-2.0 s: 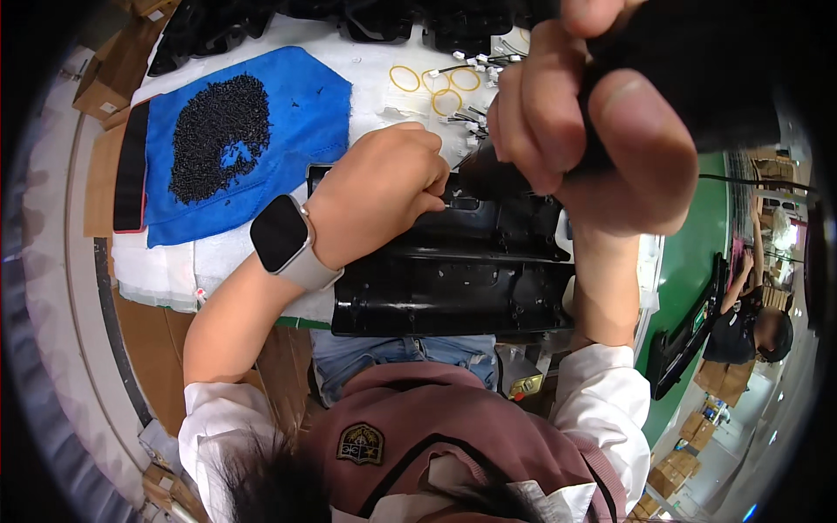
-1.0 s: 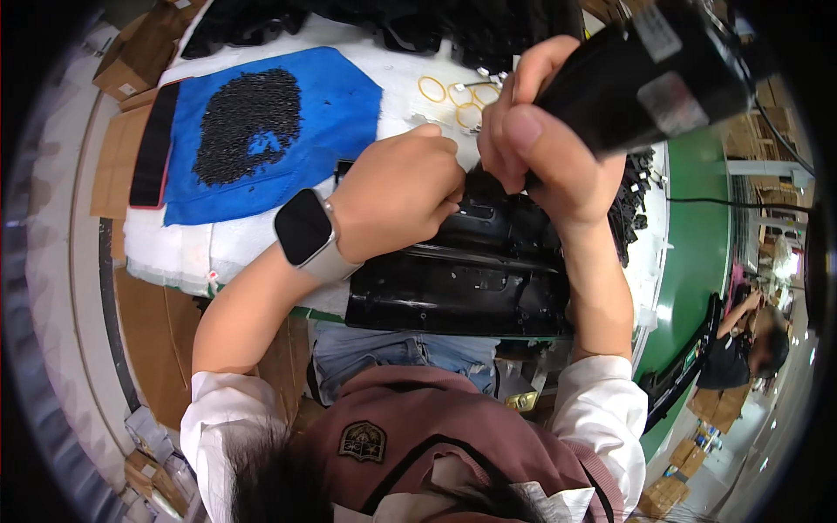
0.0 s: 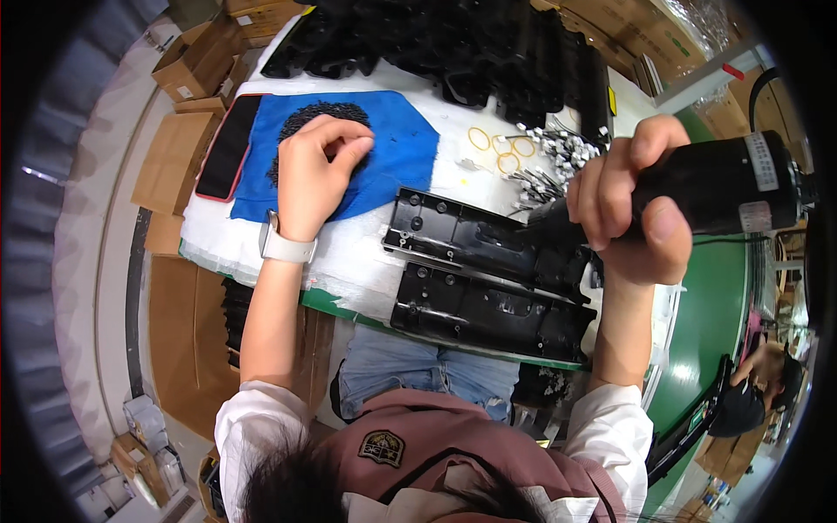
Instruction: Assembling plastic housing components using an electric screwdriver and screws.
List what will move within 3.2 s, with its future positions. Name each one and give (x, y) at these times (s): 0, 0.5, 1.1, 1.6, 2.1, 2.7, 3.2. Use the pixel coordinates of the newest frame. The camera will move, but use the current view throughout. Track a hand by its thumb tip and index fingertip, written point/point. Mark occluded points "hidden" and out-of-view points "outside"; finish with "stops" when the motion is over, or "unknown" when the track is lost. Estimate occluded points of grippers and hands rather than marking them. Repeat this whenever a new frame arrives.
black electric screwdriver: (674, 194) (682, 227) (643, 184) (618, 155) (591, 130) (668, 196) (664, 196)
left hand: (366, 143)/(364, 137) (489, 229)/(497, 228) (478, 207)/(481, 209) (464, 194)/(459, 191) (458, 198)/(457, 197) (480, 222)/(486, 219) (482, 236)/(485, 227)
right hand: (666, 214)/(633, 141) (761, 280)/(738, 176) (704, 156)/(670, 106) (561, 151)/(556, 115) (518, 139)/(526, 141) (743, 197)/(712, 129) (721, 188)/(685, 125)

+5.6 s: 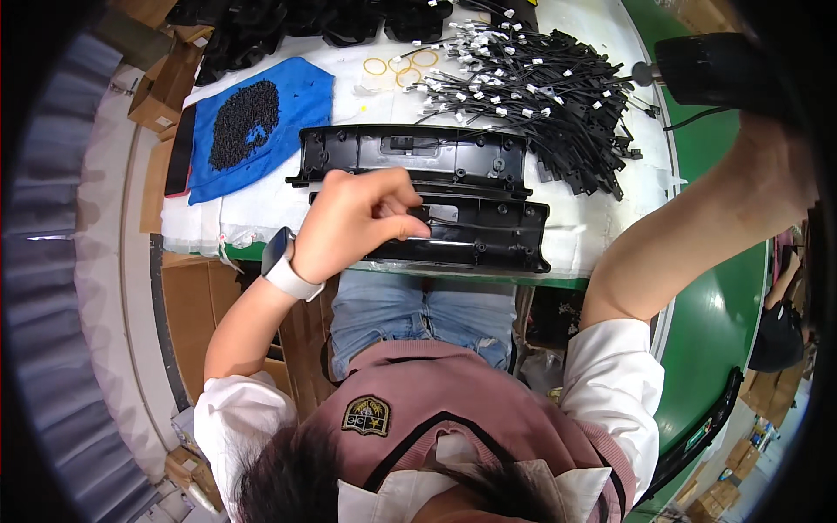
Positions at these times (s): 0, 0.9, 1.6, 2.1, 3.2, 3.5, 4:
black electric screwdriver: (719, 72) (507, 54) (492, 71) (485, 77) (547, 85) (563, 89) (534, 93)
black sensor cable with white connector: (451, 224) hidden hidden hidden (356, 197) stops
left hand: (417, 221)/(404, 204) (423, 214)/(411, 208) (423, 212)/(417, 204) (424, 211)/(418, 203) (246, 116)/(238, 120) (240, 112)/(234, 116) (294, 127)/(298, 118)

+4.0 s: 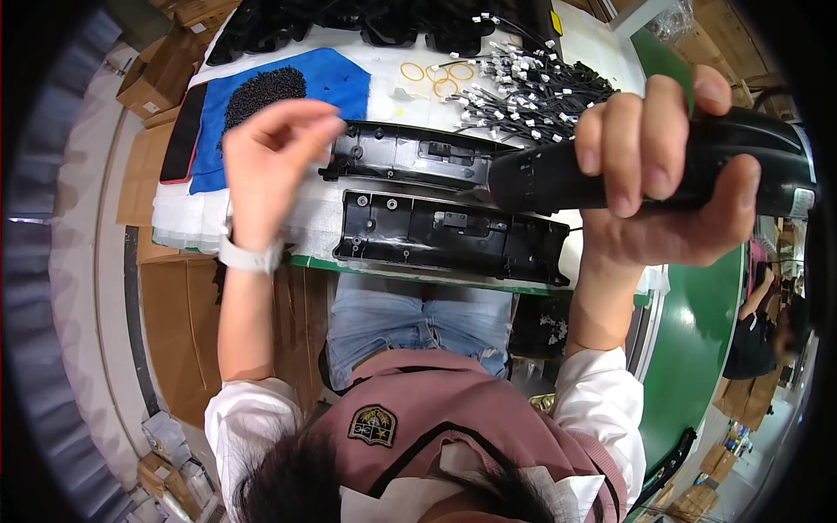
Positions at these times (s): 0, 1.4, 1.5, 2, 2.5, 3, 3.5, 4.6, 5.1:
black electric screwdriver: (647, 167) (567, 114) (564, 113) (561, 126) (558, 130) (534, 109) (668, 318) (624, 433) (656, 196)
black plastic housing with tabs: (432, 157) (432, 157) (432, 157) (432, 157) (432, 157) (432, 157) (432, 157) (479, 189) (148, 297)
black plastic housing shell: (450, 238) (448, 244) (448, 245) (447, 242) (444, 241) (448, 241) (443, 260) (457, 228) (135, 303)
black sensor cable with white connector: (455, 220) hidden hidden hidden hidden hidden (459, 241) (495, 271) hidden
left hand: (324, 125)/(327, 115) (420, 283)/(421, 254) (420, 282)/(421, 254) (419, 282)/(419, 256) (423, 281)/(414, 259) (426, 278)/(414, 258) (390, 289)/(393, 280) (398, 209)/(406, 162) (135, 306)/(134, 289)
right hand: (769, 208)/(712, 76) (531, 148)/(503, 87) (524, 147)/(499, 91) (511, 163)/(492, 97) (486, 174)/(481, 101) (416, 177)/(441, 126) (666, 422)/(675, 366) (678, 510)/outside (645, 197)/(666, 184)

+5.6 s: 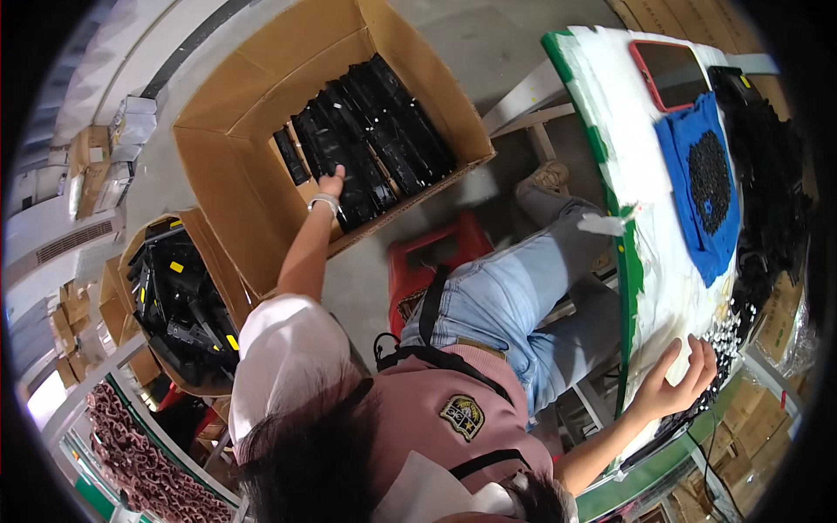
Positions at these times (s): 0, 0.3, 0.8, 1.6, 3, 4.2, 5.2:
black plastic housing with tabs: hidden hidden hidden hidden (673, 360) (695, 385) (695, 385)
left hand: (349, 162)/(342, 173) (388, 213)/(386, 214) (378, 123)/(382, 120) (791, 203)/(799, 188) (789, 213)/(791, 188) (622, 340)/(643, 351) (721, 166)/(713, 152)
right hand: (688, 347)/(697, 344) (679, 345)/(685, 339) (663, 335)/(673, 332) (656, 378)/(665, 381) (645, 379)/(663, 376) outside (673, 443)/(668, 447)

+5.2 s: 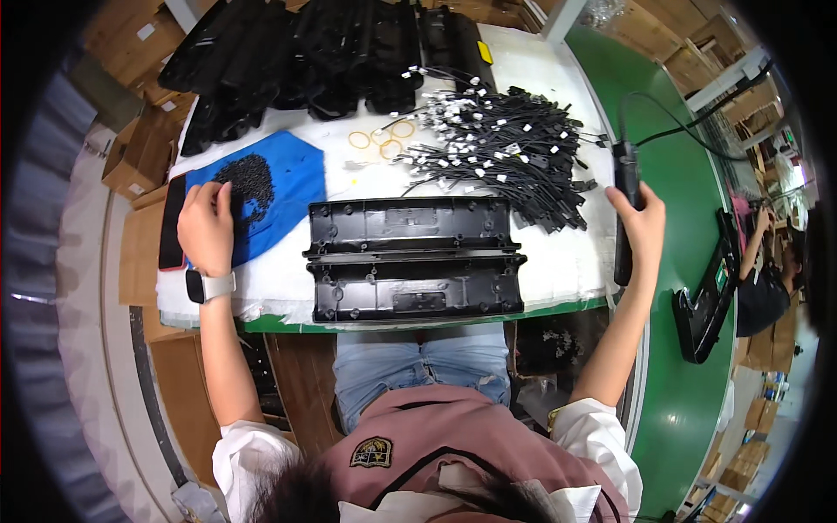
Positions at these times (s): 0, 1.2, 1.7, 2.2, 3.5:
black electric screwdriver: (626, 209) (640, 340) (641, 347) (655, 391) (645, 353)
black sensor cable with white connector: hidden hidden hidden (601, 190) (399, 194)
left hand: (224, 185)/(217, 193) (480, 313)/(481, 303) (495, 313)/(502, 310) (575, 222)/(576, 214) (381, 196)/(383, 185)
right hand: (612, 190)/(624, 192) (704, 393)/(713, 330) (701, 393)/(710, 337) (695, 434)/(708, 393) (698, 412)/(714, 347)

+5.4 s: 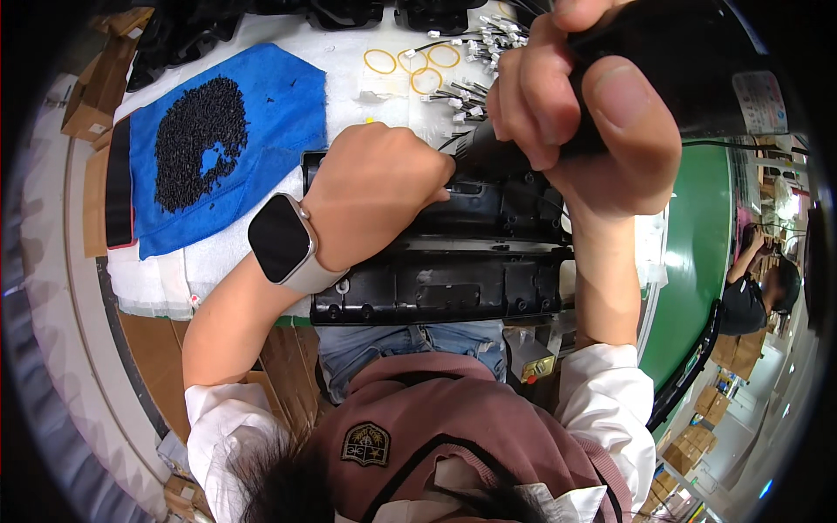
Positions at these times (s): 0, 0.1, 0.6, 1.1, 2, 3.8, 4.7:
black electric screwdriver: (628, 89) (621, 89) (612, 64) (701, 128) (741, 252) (627, 72) (709, 149)
left hand: (436, 194)/(418, 185) (435, 193)/(415, 183) (431, 193)/(416, 182) (221, 118)/(210, 113) (365, 150)/(365, 146) (362, 153)/(362, 148) (365, 146)/(364, 153)
right hand: (602, 19)/(563, 1) (567, 8)/(561, 9) (482, 64)/(502, 29) (729, 154)/(659, 31) unknown

